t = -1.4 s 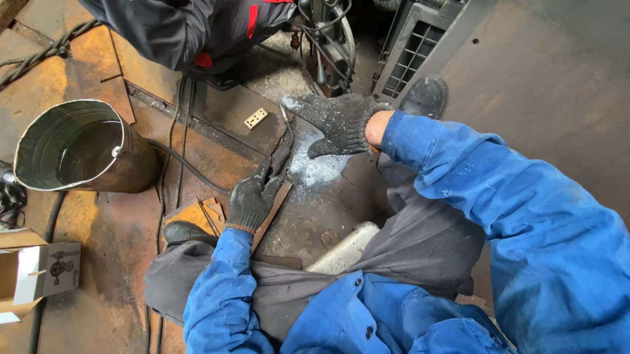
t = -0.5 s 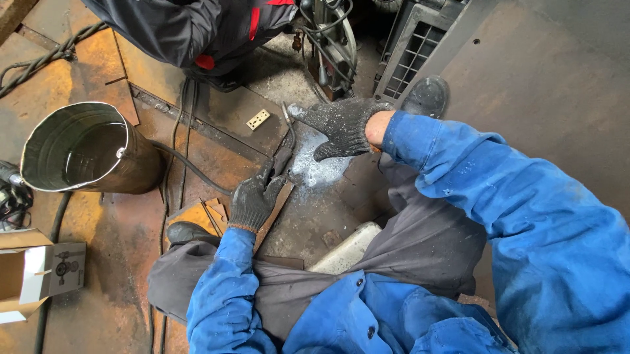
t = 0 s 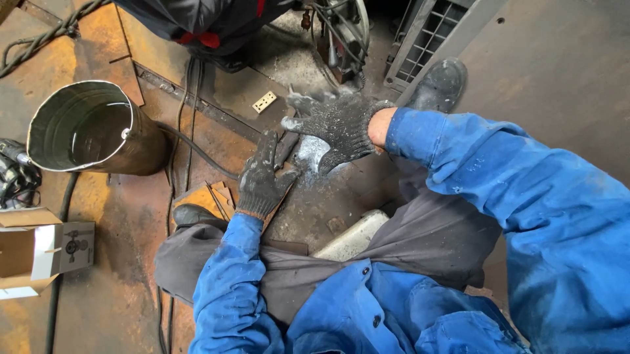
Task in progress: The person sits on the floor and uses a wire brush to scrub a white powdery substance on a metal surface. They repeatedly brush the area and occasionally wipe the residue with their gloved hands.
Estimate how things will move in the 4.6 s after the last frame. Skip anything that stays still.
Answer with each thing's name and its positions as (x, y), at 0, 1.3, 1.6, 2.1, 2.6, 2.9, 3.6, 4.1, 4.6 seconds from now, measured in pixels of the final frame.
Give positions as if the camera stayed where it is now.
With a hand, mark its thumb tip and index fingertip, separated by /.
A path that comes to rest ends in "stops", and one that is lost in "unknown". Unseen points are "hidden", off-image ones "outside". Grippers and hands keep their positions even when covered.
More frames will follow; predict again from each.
left hand: (298, 172)/(288, 138) (308, 165)/(292, 130) (305, 166)/(290, 130) (303, 169)/(293, 138) (302, 169)/(299, 139) (302, 169)/(295, 139) (297, 169)/(285, 155) (296, 167)/(291, 148) (299, 167)/(298, 142)
right hand: (325, 176)/(283, 123) (324, 169)/(289, 115) (319, 165)/(288, 110) (324, 165)/(291, 116) (322, 165)/(287, 116) (322, 166)/(287, 117) (326, 166)/(296, 127) stops

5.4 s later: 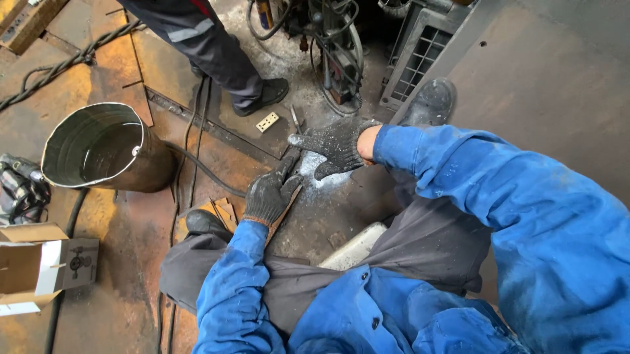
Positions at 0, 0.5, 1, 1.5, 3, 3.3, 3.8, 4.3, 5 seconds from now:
left hand: (299, 180)/(293, 154) (298, 178)/(292, 156) (299, 178)/(292, 156) (300, 178)/(291, 155) (300, 177)/(291, 149) (302, 178)/(291, 150) (309, 182)/(281, 140) (303, 176)/(294, 156) (303, 177)/(294, 157)
right hand: (320, 179)/(290, 139) (320, 178)/(289, 137) (320, 178)/(289, 137) (320, 180)/(290, 137) (316, 179)/(286, 134) (316, 178)/(286, 134) (313, 186)/(287, 118) (321, 157)/(291, 141) (325, 149)/(302, 150)

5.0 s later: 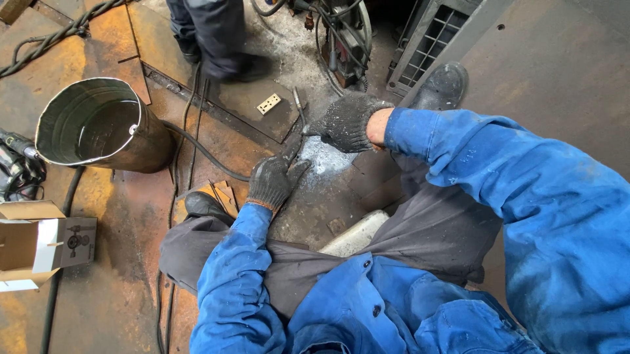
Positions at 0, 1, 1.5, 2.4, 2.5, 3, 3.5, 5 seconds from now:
left hand: (307, 163)/(298, 142) (309, 161)/(294, 134) (302, 160)/(290, 134) (305, 159)/(293, 132) (306, 160)/(293, 130) (310, 162)/(298, 131) stops
right hand: (330, 134)/(306, 135) (325, 154)/(289, 118) (318, 166)/(279, 114) (331, 161)/(300, 129) (332, 162)/(301, 129) (330, 164)/(294, 125) (331, 164)/(298, 126) (325, 166)/(296, 129)

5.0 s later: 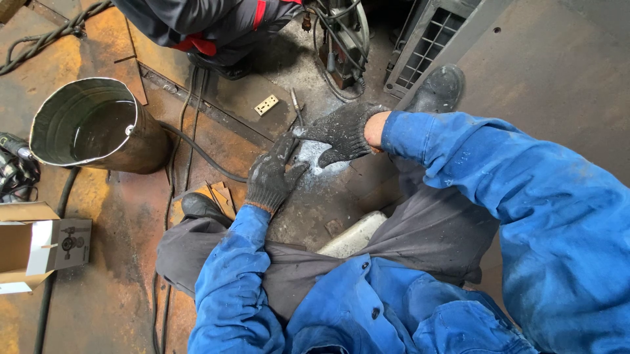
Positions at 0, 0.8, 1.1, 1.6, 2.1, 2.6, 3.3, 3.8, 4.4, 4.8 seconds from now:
right hand: (322, 169)/(293, 132) (330, 145)/(301, 133) (338, 140)/(298, 131) (322, 136)/(297, 129) (319, 150)/(289, 133) (320, 152)/(291, 132) (323, 153)/(293, 134) (322, 151)/(293, 133) (322, 152)/(294, 133) (321, 146)/(292, 134)

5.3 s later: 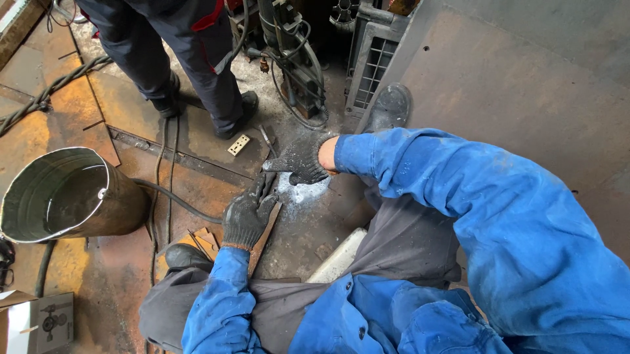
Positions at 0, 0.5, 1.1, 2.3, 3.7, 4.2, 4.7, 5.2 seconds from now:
left hand: (274, 198)/(262, 176) (274, 196)/(263, 176) (274, 197)/(262, 174) (274, 197)/(261, 178) (283, 192)/(251, 159) (279, 192)/(259, 175) (271, 186)/(257, 175) (263, 192)/(264, 180)
right hand: (294, 179)/(263, 168) (293, 179)/(262, 169) (294, 180)/(264, 169) (295, 178)/(263, 168) (280, 172)/(232, 179) (284, 183)/(246, 182) (280, 206)/(245, 163) (287, 197)/(257, 199)

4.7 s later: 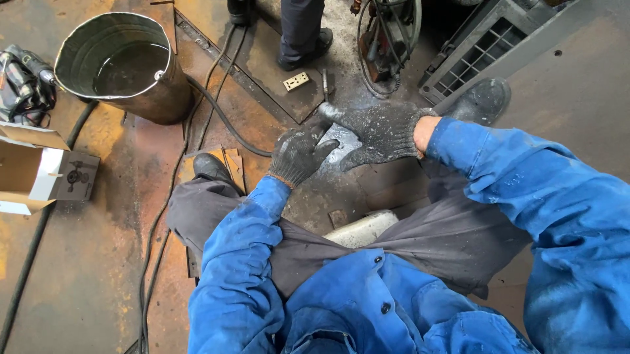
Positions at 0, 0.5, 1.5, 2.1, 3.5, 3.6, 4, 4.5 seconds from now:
left hand: (336, 144)/(324, 127) (322, 146)/(327, 135) (297, 116)/(328, 114) (344, 149)/(328, 108) (331, 153)/(333, 129) (328, 154)/(330, 127) (328, 157)/(317, 153) (327, 151)/(319, 148)
right hand: (344, 168)/(324, 110) (352, 161)/(323, 152) (351, 164)/(312, 138) (347, 154)/(339, 139) (351, 152)/(327, 149) (351, 151)/(326, 149) (344, 170)/(321, 148) (344, 153)/(321, 147)

